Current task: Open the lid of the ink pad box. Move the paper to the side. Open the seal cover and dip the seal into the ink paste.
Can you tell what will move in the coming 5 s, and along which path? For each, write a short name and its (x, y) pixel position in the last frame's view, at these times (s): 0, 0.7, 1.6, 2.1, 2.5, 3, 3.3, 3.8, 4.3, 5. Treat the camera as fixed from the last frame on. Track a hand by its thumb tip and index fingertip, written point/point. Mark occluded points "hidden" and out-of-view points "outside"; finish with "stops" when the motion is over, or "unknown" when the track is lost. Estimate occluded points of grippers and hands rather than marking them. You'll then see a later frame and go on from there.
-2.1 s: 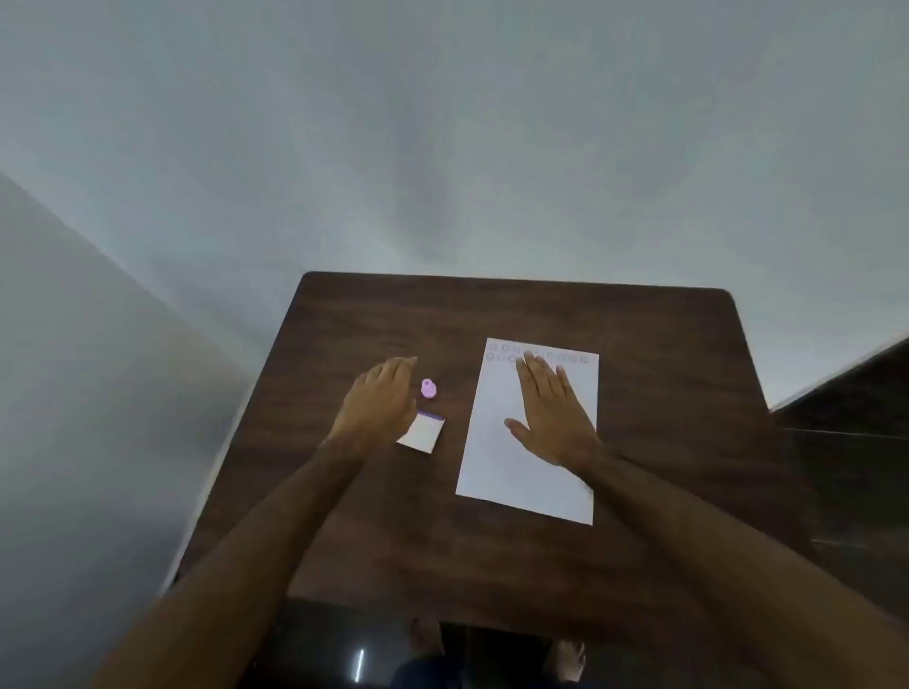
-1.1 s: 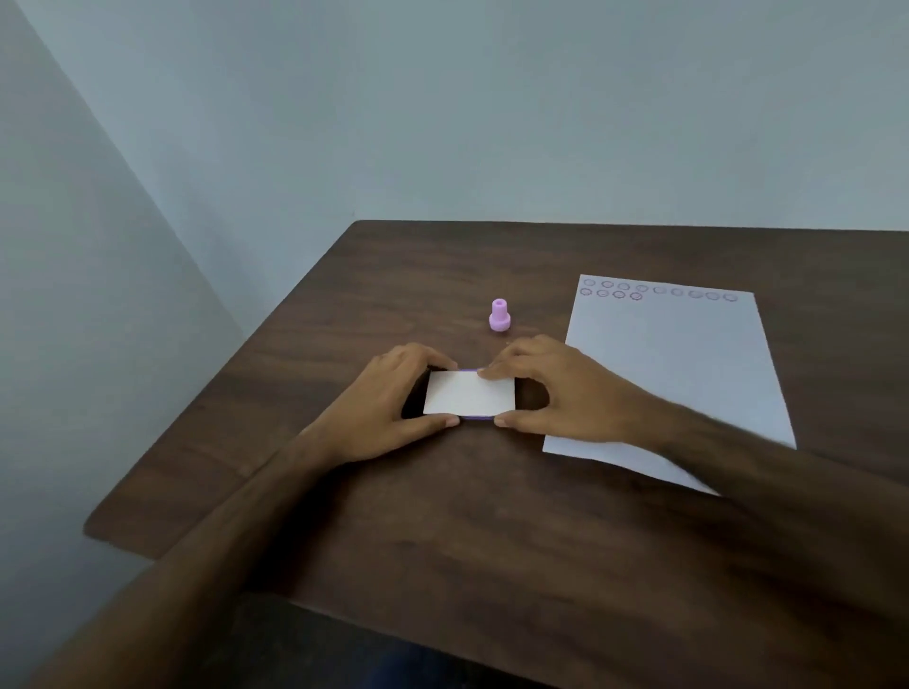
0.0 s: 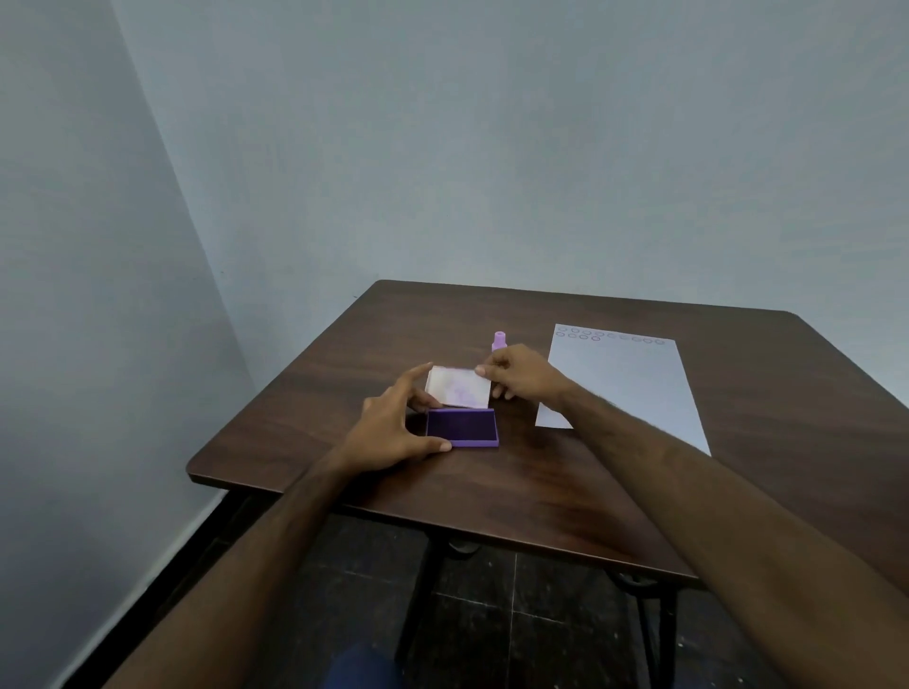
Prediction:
white paper sheet with stamp marks: (622, 381) (624, 387) (673, 494) (654, 496) stops
small pink stamp: (498, 341) (498, 341) (498, 341) (498, 341) (505, 348) (481, 373) (437, 372) (449, 357) (475, 405) (464, 416)
round pink stamp cap: hidden hidden hidden hidden hidden (472, 375) (428, 375) (408, 375) (384, 402) (409, 412)
left hand: (453, 443)/(433, 361) (454, 437)/(442, 372) (505, 457)/(495, 389) (457, 441)/(458, 382) (462, 437)/(452, 371) (402, 392)/(408, 356) (427, 392)/(425, 364) (415, 384)/(405, 371) (392, 407)/(381, 404) (414, 417)/(414, 404)
right hand: (479, 370)/(482, 380) (540, 401)/(553, 377) (618, 443)/(617, 445) (505, 344)/(512, 322) (509, 345)/(515, 353) (486, 370)/(475, 376) (438, 369)/(437, 377) (449, 362)/(449, 357) (474, 410)/(473, 395) (466, 415)/(469, 408)

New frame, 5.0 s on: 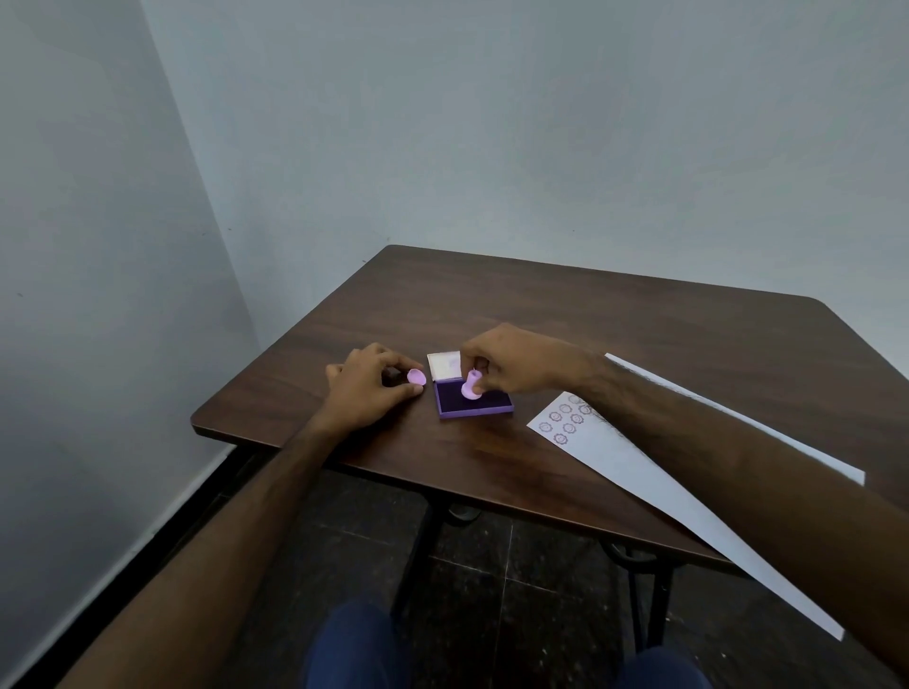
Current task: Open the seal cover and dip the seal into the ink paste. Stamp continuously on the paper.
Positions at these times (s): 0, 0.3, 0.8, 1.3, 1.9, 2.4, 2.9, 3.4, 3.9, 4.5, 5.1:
small pink stamp: (472, 384) (470, 388) (469, 387) (469, 387) (467, 390) (479, 374) (481, 391) (568, 331) (653, 408) (626, 419) (609, 432)
left hand: (421, 382)/(421, 369) (448, 394)/(441, 368) (462, 413)/(448, 381) (461, 413)/(448, 380) (462, 413)/(442, 379) (461, 412)/(447, 377) (461, 413)/(446, 377) (483, 416)/(481, 376) (565, 447)/(576, 431) (568, 460)/(577, 442) (567, 460)/(577, 441)
right hand: (474, 382)/(477, 375) (477, 383)/(479, 386) (470, 387)/(474, 385) (470, 390)/(465, 386) (467, 394)/(454, 384) (462, 361)/(488, 372) (463, 383)/(478, 377) (571, 313)/(561, 348) (653, 391)/(644, 421) (609, 420)/(618, 419) (595, 431)/(608, 426)

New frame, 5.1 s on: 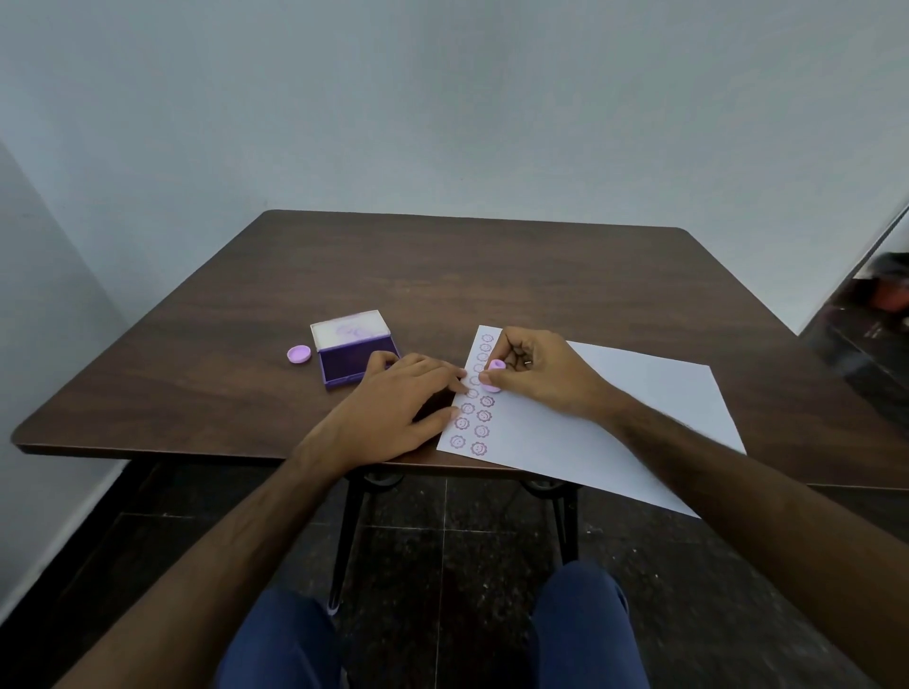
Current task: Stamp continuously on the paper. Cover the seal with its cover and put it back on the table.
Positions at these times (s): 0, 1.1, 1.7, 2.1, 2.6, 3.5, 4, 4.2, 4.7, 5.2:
white paper sheet with stamp marks: (585, 422) (585, 422) (585, 422) (585, 422) (585, 422) (561, 400) (536, 377) stops
small pink stamp: (493, 374) (490, 375) (491, 374) (491, 375) (515, 322) (546, 296) (502, 293) (423, 292) (340, 303) (340, 303)
left hand: (455, 408)/(465, 387) (455, 411)/(465, 387) (456, 411)/(465, 386) (456, 412)/(464, 386) (457, 409)/(466, 387) (477, 410)/(493, 381) (439, 375)/(450, 344) (308, 351)/(310, 314) (305, 357)/(298, 344) (310, 355)/(304, 341)
right hand: (481, 375)/(494, 368) (476, 384)/(491, 375) (477, 377)/(494, 373) (478, 379)/(493, 373) (511, 323)/(514, 329) (549, 294)/(550, 300) (506, 292)/(500, 291) (429, 293)/(423, 291) (341, 300)/(340, 301) (341, 299)/(339, 301)

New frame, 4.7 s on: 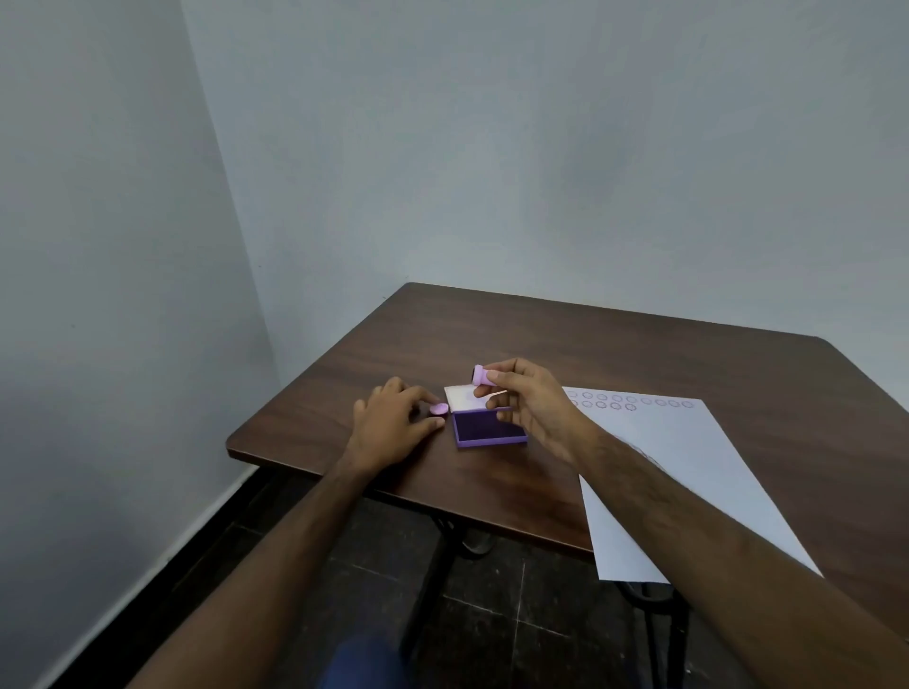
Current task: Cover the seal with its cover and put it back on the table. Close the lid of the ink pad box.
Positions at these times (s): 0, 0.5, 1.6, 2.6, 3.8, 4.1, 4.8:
white ink pad lid: (473, 398) (473, 398) (473, 398) (473, 398) (480, 387) (490, 356) (493, 400)
small pink stamp: (483, 375) (482, 375) (481, 380) (412, 371) (408, 379) stops
round pink stamp cap: (439, 409) (437, 413) (468, 381) hidden hidden hidden hidden
left hand: (442, 416)/(436, 404) (446, 415)/(441, 402) (483, 395)/(472, 363) (421, 365)/(411, 379) (444, 385)/(441, 367) (455, 360)/(450, 336) (446, 407)/(455, 408)
right hand: (486, 373)/(483, 374) (485, 372)/(481, 373) (484, 376)/(483, 374) (463, 361)/(460, 362) (516, 385)/(505, 381) (529, 364)/(523, 349) (535, 398)/(530, 392)

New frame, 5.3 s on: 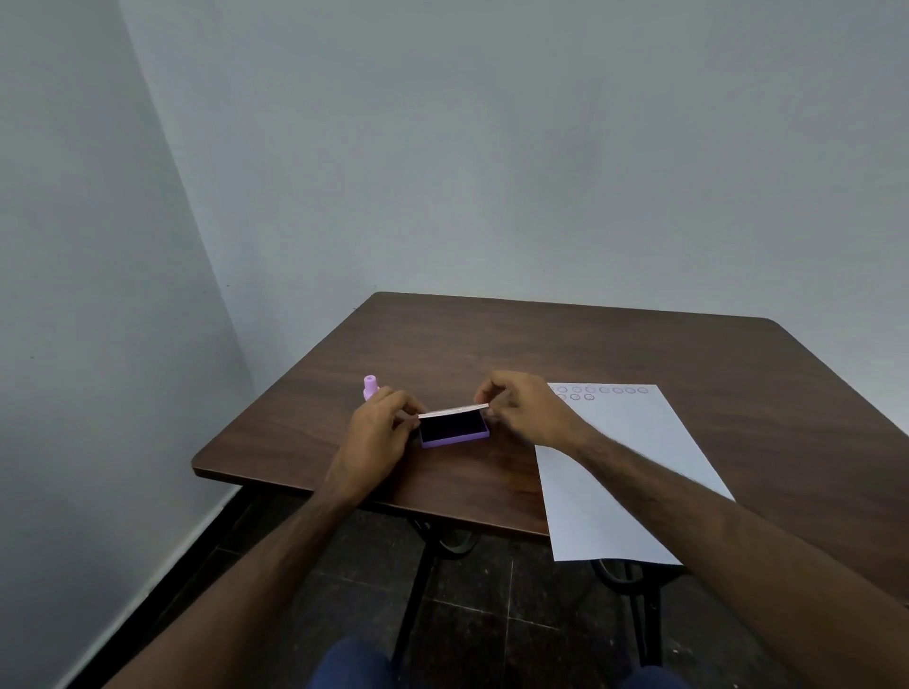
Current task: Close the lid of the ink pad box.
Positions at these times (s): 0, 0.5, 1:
left hand: (407, 420)/(417, 418) (409, 435)/(422, 430) (438, 437)/(432, 413)
right hand: (493, 407)/(482, 405) (495, 419)/(474, 415) (473, 428)/(468, 406)

